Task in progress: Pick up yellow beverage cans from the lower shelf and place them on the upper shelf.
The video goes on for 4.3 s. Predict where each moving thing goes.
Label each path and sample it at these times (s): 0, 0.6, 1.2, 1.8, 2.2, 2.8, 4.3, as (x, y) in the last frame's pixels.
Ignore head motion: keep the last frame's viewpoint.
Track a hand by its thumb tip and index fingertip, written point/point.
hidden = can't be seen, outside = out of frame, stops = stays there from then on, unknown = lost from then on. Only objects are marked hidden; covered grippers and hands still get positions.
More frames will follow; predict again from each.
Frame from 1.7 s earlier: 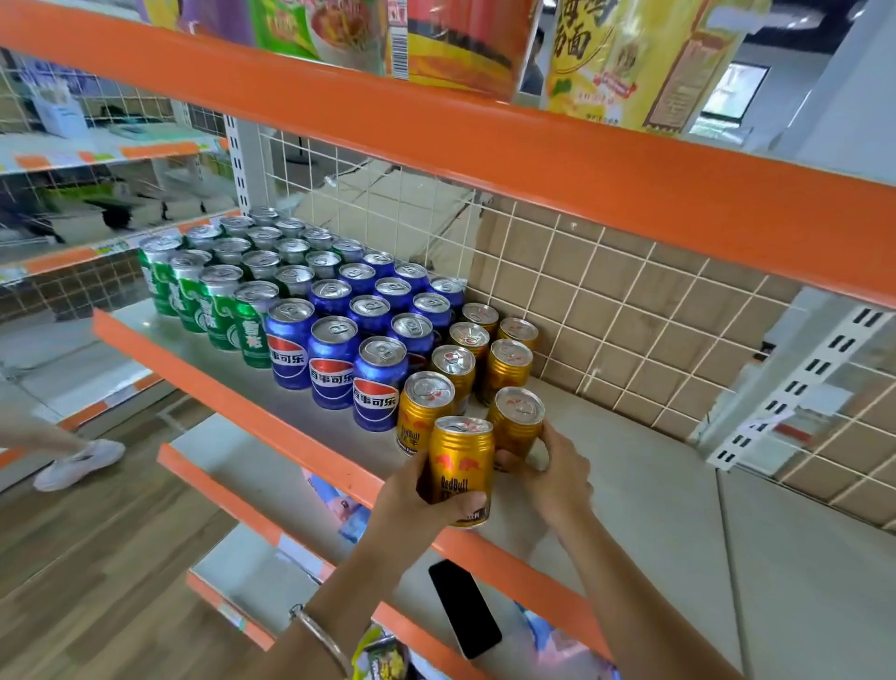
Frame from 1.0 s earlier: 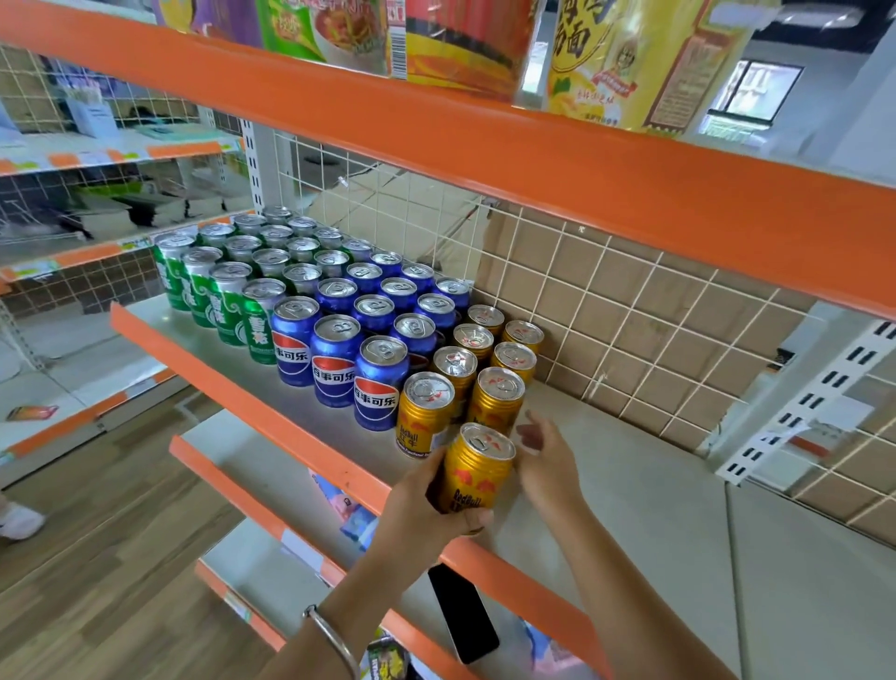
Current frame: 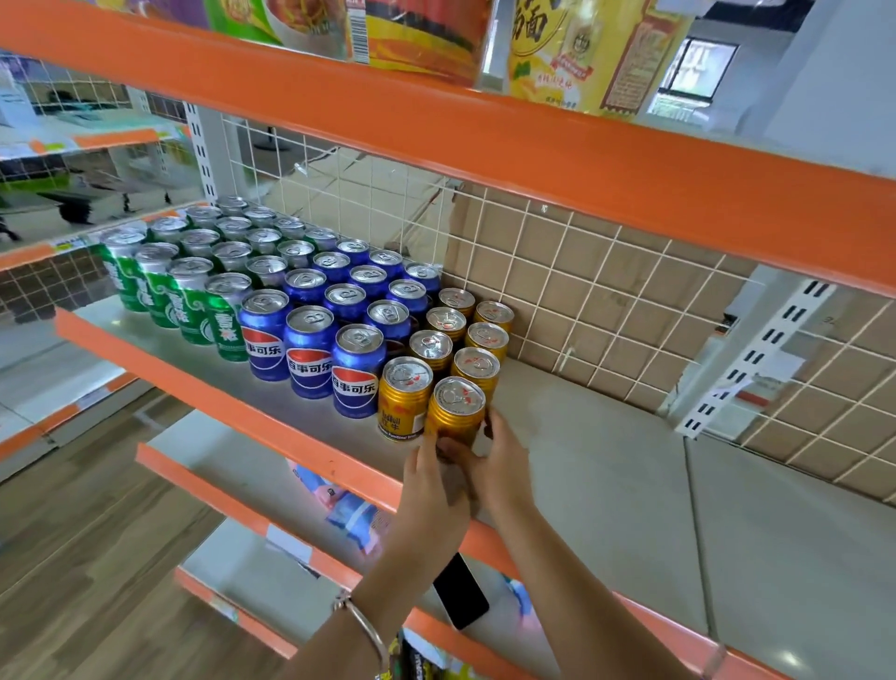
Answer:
left hand: (460, 478)/(455, 433) (683, 550)/(633, 474) outside outside outside outside outside
right hand: (437, 433)/(475, 401) (682, 549)/(729, 520) outside outside outside outside outside

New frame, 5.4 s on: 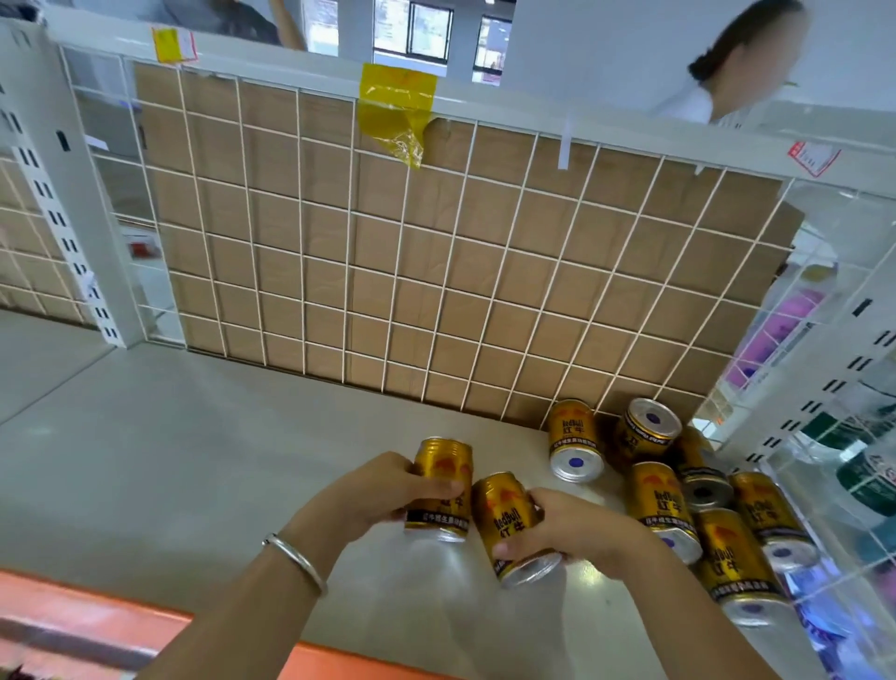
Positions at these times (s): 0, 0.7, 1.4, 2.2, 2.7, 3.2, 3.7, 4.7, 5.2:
yellow beverage can: (440, 488) (81, 492) outside outside outside outside outside outside outside
yellow beverage can: (512, 527) (186, 508) outside outside outside outside outside outside outside
left hand: (462, 491)/(439, 490) (89, 480)/(134, 477) outside outside outside outside outside outside outside
right hand: (490, 546)/(499, 515) (142, 537)/(172, 512) outside outside outside outside outside outside outside

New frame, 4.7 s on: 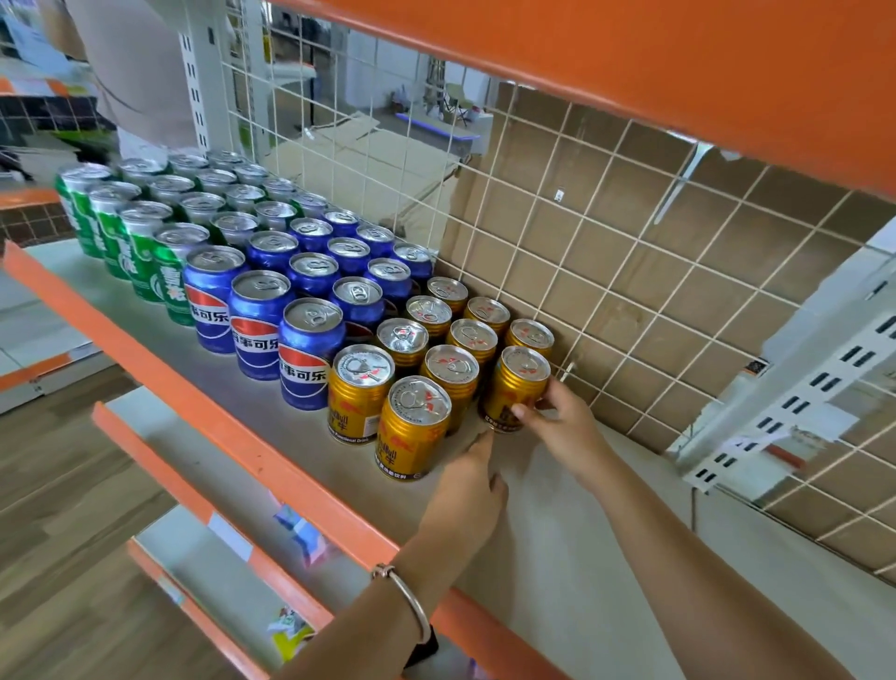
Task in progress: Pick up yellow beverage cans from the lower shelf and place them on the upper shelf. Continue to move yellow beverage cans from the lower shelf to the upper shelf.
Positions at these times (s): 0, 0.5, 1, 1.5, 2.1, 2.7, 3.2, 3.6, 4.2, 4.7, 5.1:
left hand: (497, 464)/(495, 412) (494, 470)/(493, 426) (532, 480)/(522, 442) outside/(800, 543) outside outside outside outside outside outside outside
right hand: (509, 407)/(519, 376) (491, 401)/(529, 366) (537, 429)/(586, 410) (895, 676)/outside outside unknown

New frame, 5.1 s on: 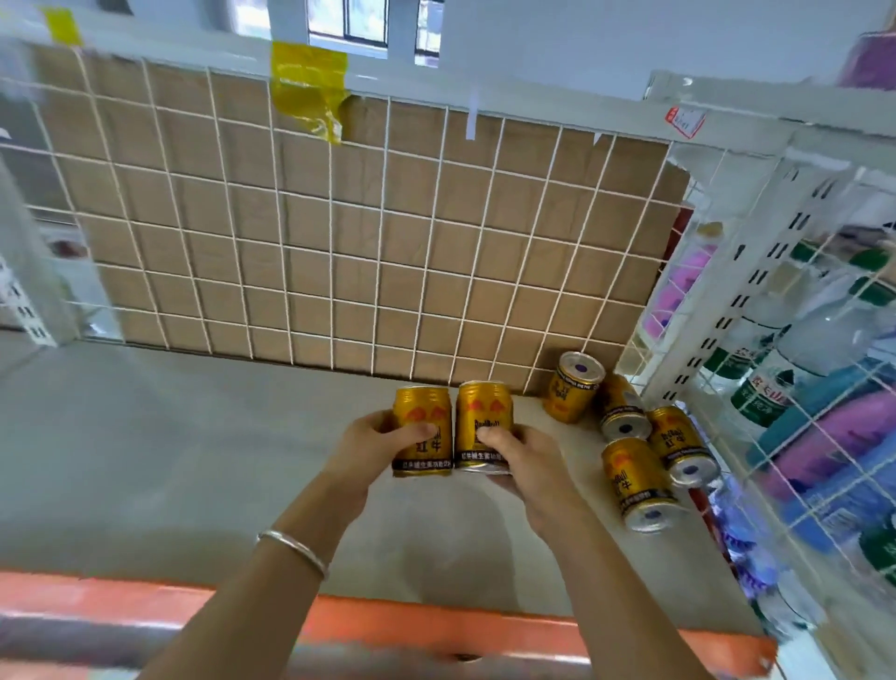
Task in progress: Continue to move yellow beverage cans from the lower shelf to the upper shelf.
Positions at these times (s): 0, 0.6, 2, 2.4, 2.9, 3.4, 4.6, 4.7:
yellow beverage can: (421, 430) (85, 490) outside outside outside outside outside outside
yellow beverage can: (483, 426) (175, 450) outside outside outside outside stops
left hand: (436, 431)/(421, 420) (82, 505)/(83, 468) outside outside outside outside outside outside
right hand: (477, 429)/(479, 427) (170, 456)/(182, 451) outside outside outside outside outside outside

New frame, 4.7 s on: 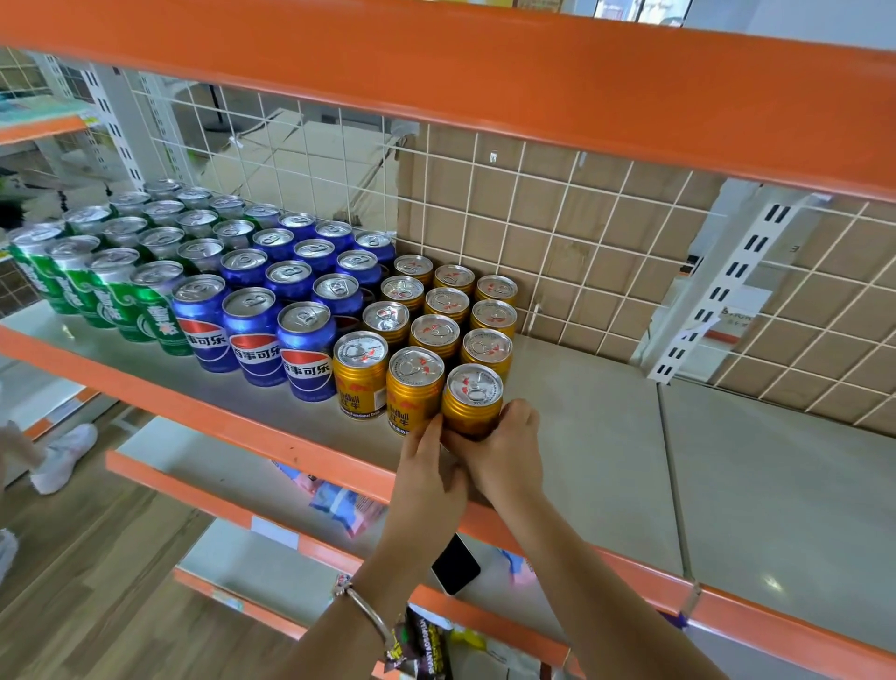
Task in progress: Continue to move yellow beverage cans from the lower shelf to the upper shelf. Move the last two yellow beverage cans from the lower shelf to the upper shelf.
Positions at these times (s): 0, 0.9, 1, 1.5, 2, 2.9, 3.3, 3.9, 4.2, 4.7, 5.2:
left hand: (453, 461)/(441, 409) (724, 486)/(667, 421) (818, 512)/(730, 427) outside outside outside outside outside outside outside outside
right hand: (437, 426)/(494, 412) (726, 490)/(738, 458) (807, 514)/(825, 482) outside outside outside outside outside outside outside outside

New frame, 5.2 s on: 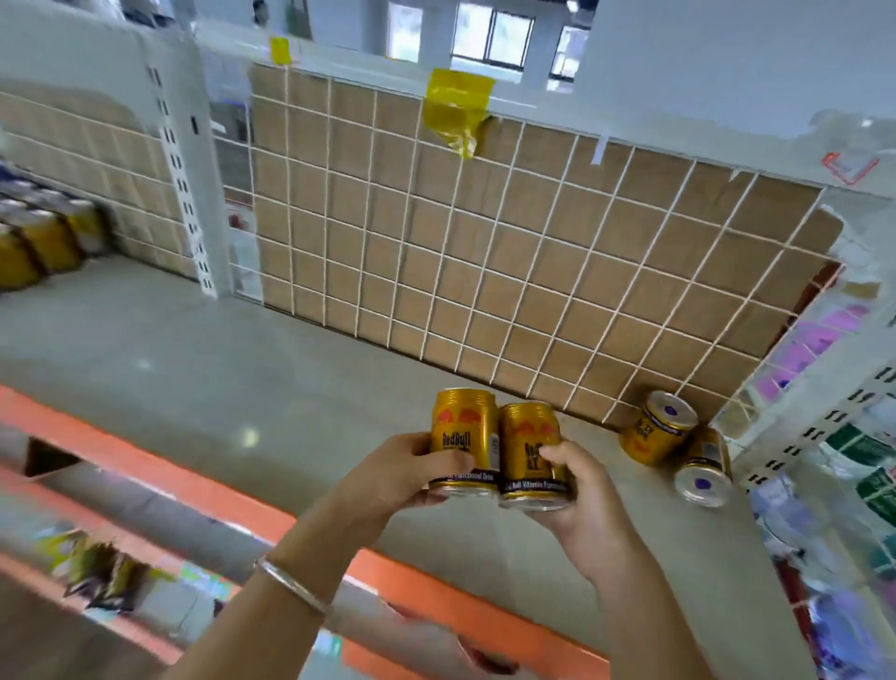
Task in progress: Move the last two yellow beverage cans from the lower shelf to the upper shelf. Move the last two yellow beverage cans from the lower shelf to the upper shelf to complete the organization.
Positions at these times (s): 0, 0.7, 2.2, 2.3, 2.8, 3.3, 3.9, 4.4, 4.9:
yellow beverage can: (463, 443) outside outside outside outside outside (5, 297) (4, 271) (71, 253)
yellow beverage can: (533, 456) (98, 430) (39, 299) (34, 301) (54, 266) (102, 246) (86, 230) stops
left hand: (475, 465)/(477, 456) outside/(15, 454) outside outside outside outside outside outside outside/(16, 283)
right hand: (534, 458)/(526, 446) (27, 419)/(90, 415) (5, 293)/(53, 281) outside/(52, 282) (27, 282)/(53, 271) (77, 260)/(113, 242) (73, 261)/(99, 230) outside/(15, 270) (48, 260)/(72, 257)

